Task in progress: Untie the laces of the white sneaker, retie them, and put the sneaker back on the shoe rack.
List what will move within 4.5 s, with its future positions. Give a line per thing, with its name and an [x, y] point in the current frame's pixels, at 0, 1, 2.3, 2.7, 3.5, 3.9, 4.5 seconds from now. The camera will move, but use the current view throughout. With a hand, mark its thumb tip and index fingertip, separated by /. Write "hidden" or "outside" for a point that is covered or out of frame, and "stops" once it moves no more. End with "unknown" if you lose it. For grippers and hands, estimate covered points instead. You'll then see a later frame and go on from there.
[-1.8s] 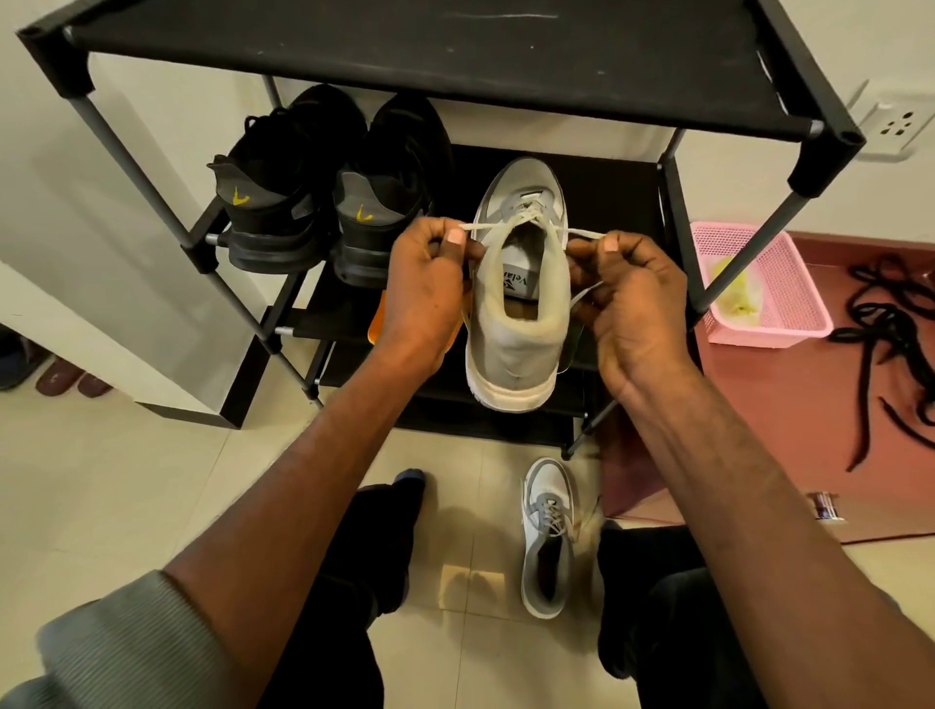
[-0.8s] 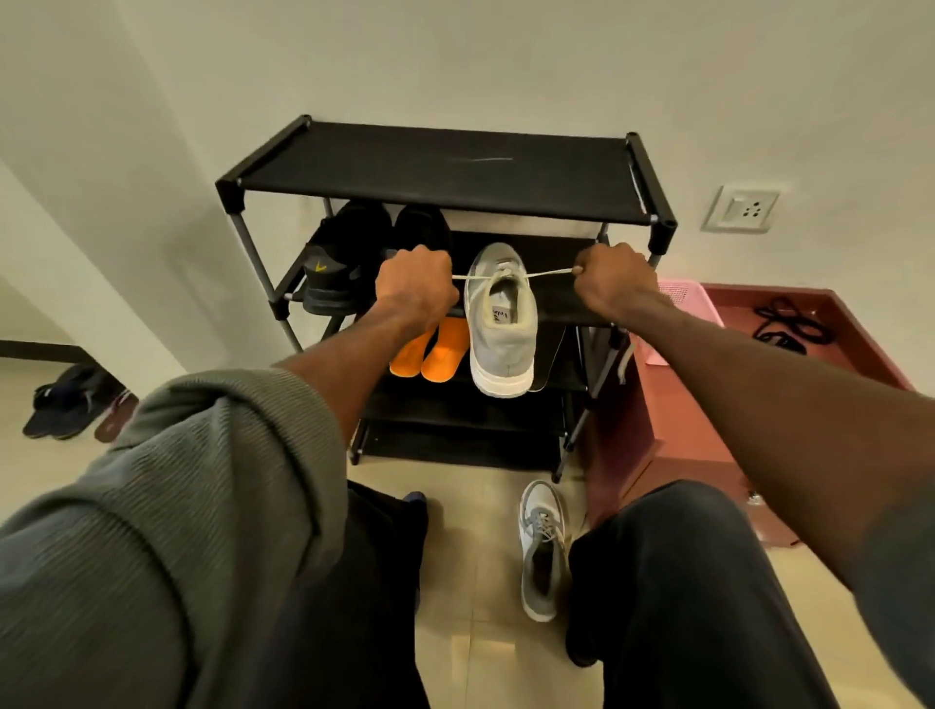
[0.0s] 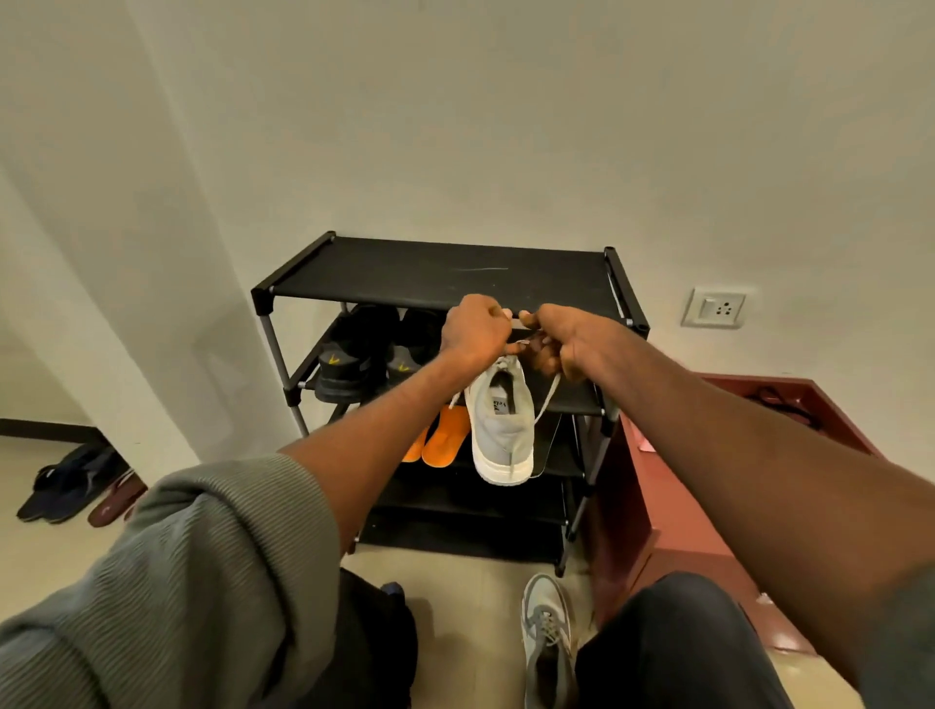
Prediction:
white and grey sneaker: [501, 414] [516, 424] [518, 407] [515, 412] [513, 415] [511, 412] [488, 376]
left hand: [501, 314]/[507, 329] [515, 353]/[522, 370] [507, 341]/[510, 362] [509, 362]/[517, 364] [500, 394]/[510, 390] [507, 394]/[515, 400] [413, 394]/[406, 360]
right hand: [530, 333]/[525, 336] [537, 265]/[525, 275] [555, 367]/[540, 371] [519, 424]/[566, 364] [513, 423]/[533, 380] [512, 436]/[529, 392] [479, 391]/[496, 375]

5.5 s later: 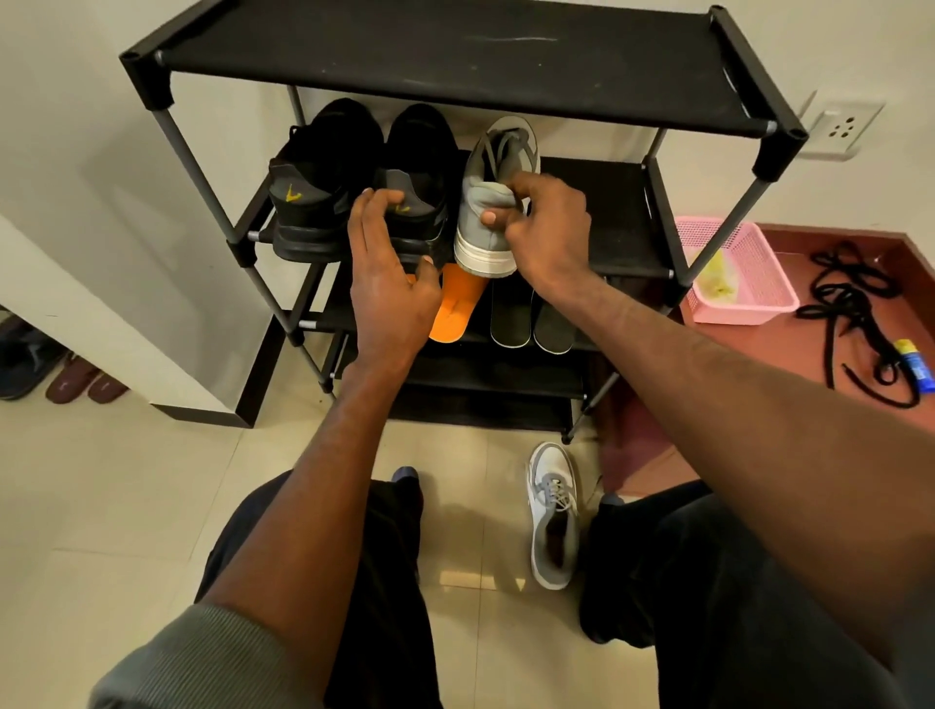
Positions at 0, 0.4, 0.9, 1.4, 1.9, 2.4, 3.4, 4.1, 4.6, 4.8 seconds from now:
white and grey sneaker: [552, 513] [552, 513] [552, 513] [553, 499] [544, 512] [586, 429] [604, 275] stops
left hand: [424, 263]/[397, 199] [427, 261]/[406, 199] [546, 486]/[549, 470] [559, 519]/[539, 493] [539, 493]/[524, 489] [582, 453]/[555, 452] [578, 264]/[558, 270] [584, 276]/[595, 220] stops
right hand: [487, 210]/[493, 194] [530, 266]/[564, 223] [596, 487]/[594, 495] [567, 531]/[560, 532] [570, 506]/[579, 480] [623, 460]/[633, 433] [629, 288]/[650, 277] [655, 273]/[648, 268] [629, 241]/[622, 230] [633, 243]/[625, 241]

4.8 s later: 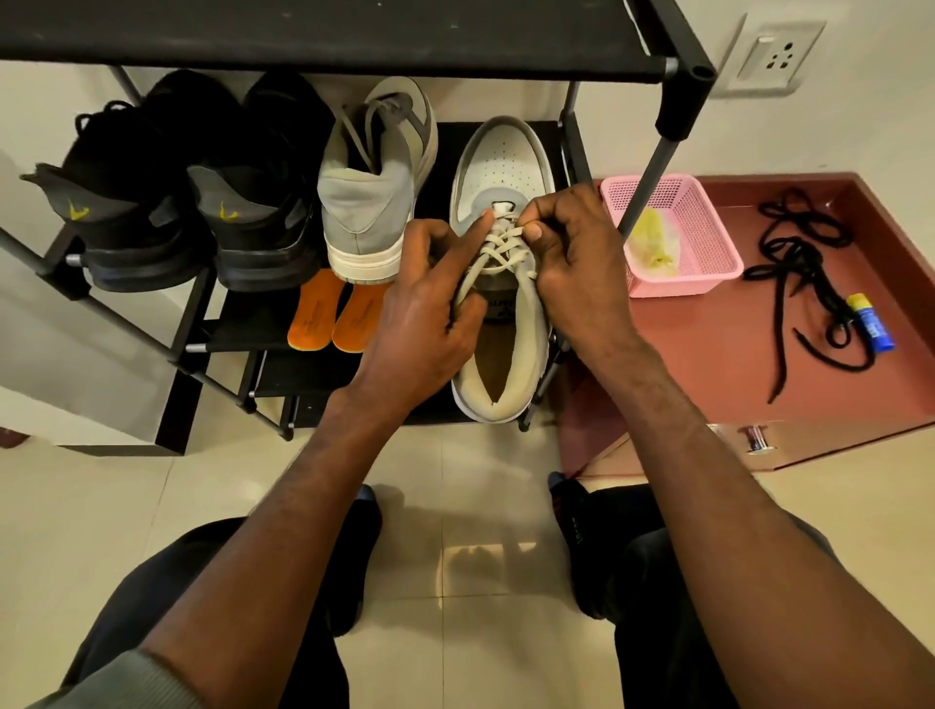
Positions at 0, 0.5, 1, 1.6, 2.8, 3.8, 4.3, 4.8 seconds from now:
left hand: [471, 285]/[477, 212] [479, 277]/[482, 210] [478, 219]/[490, 208] [478, 220]/[487, 217] [473, 235]/[478, 234] [476, 277]/[479, 224] [467, 276]/[471, 218] [474, 268]/[470, 222]
right hand: [531, 228]/[522, 225] [520, 311]/[540, 230] [516, 305]/[542, 221] [511, 305]/[539, 219] [506, 310]/[536, 224] [532, 235]/[519, 237] [525, 239]/[518, 224] [541, 240]/[540, 214]

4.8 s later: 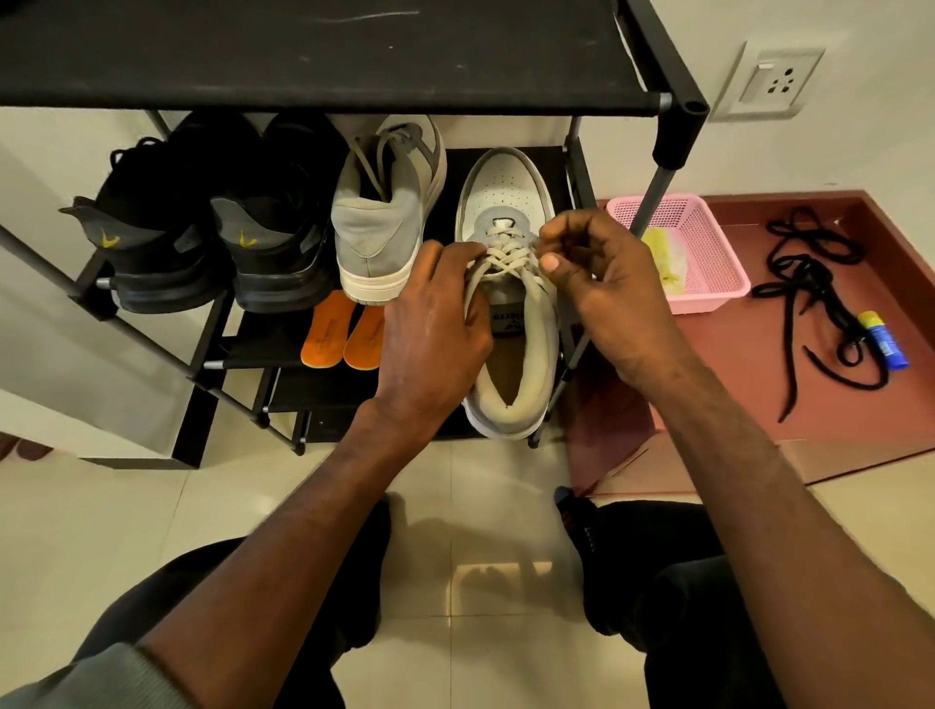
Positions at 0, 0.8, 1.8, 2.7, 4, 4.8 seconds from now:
white and grey sneaker: [507, 291] [507, 292] [508, 292] [504, 294] [486, 286] [482, 280]
left hand: [479, 290]/[475, 246] [485, 285]/[477, 262] [478, 264]/[489, 249] [486, 265]/[492, 251] [501, 274]/[472, 248] [463, 250]/[450, 239]
right hand: [544, 263]/[543, 238] [519, 292]/[531, 241] [513, 290]/[545, 230] [537, 263]/[529, 247] [527, 245]/[519, 233] [574, 232]/[553, 234]

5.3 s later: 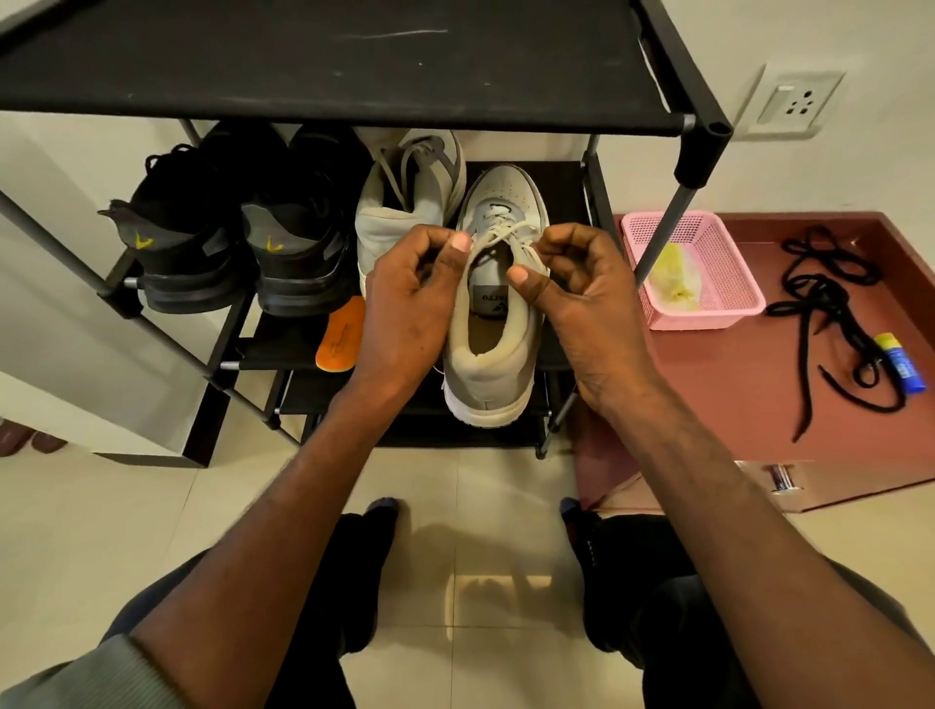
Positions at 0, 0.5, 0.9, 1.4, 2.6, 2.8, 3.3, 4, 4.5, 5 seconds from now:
white and grey sneaker: [495, 295] [493, 296] [493, 299] [493, 302] [498, 301] [498, 316] [502, 333] [498, 327] [498, 319] [498, 318]
left hand: [462, 240]/[470, 244] [404, 225]/[421, 230] [441, 226]/[457, 249] [401, 205]/[420, 223] [403, 201]/[407, 215] [468, 132]/[459, 161] [514, 217]/[508, 251] [520, 216]/[526, 251] [510, 208]/[520, 231] [513, 197]/[522, 225]
right hand: [512, 278]/[543, 241] [513, 267]/[535, 251] [519, 263]/[529, 253] [558, 236]/[544, 233] [578, 213]/[585, 238] [568, 188]/[550, 184] [515, 177]/[526, 187] outside outside [506, 286]/[513, 293]

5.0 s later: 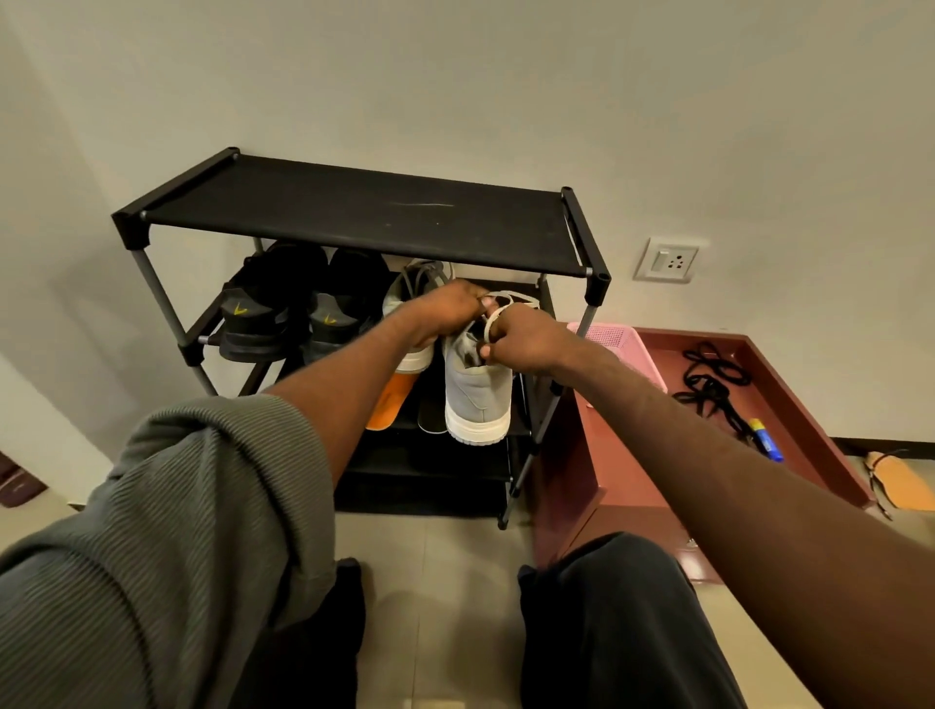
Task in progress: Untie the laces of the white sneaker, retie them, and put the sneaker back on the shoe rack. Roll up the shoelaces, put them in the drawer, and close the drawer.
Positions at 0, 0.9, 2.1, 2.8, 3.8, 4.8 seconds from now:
white and grey sneaker: [478, 376] [479, 370] [472, 362] [486, 324] [480, 320] [480, 320]
left hand: [490, 303]/[495, 321] [458, 346]/[485, 343] [468, 394]/[467, 373] [422, 358]/[412, 323] [449, 381]/[457, 357] [637, 497]/[654, 462]
right hand: [484, 354]/[489, 359] [460, 406]/[510, 325] [453, 412]/[476, 370] [464, 351]/[492, 339] [506, 353]/[525, 331] [685, 513]/[681, 503]

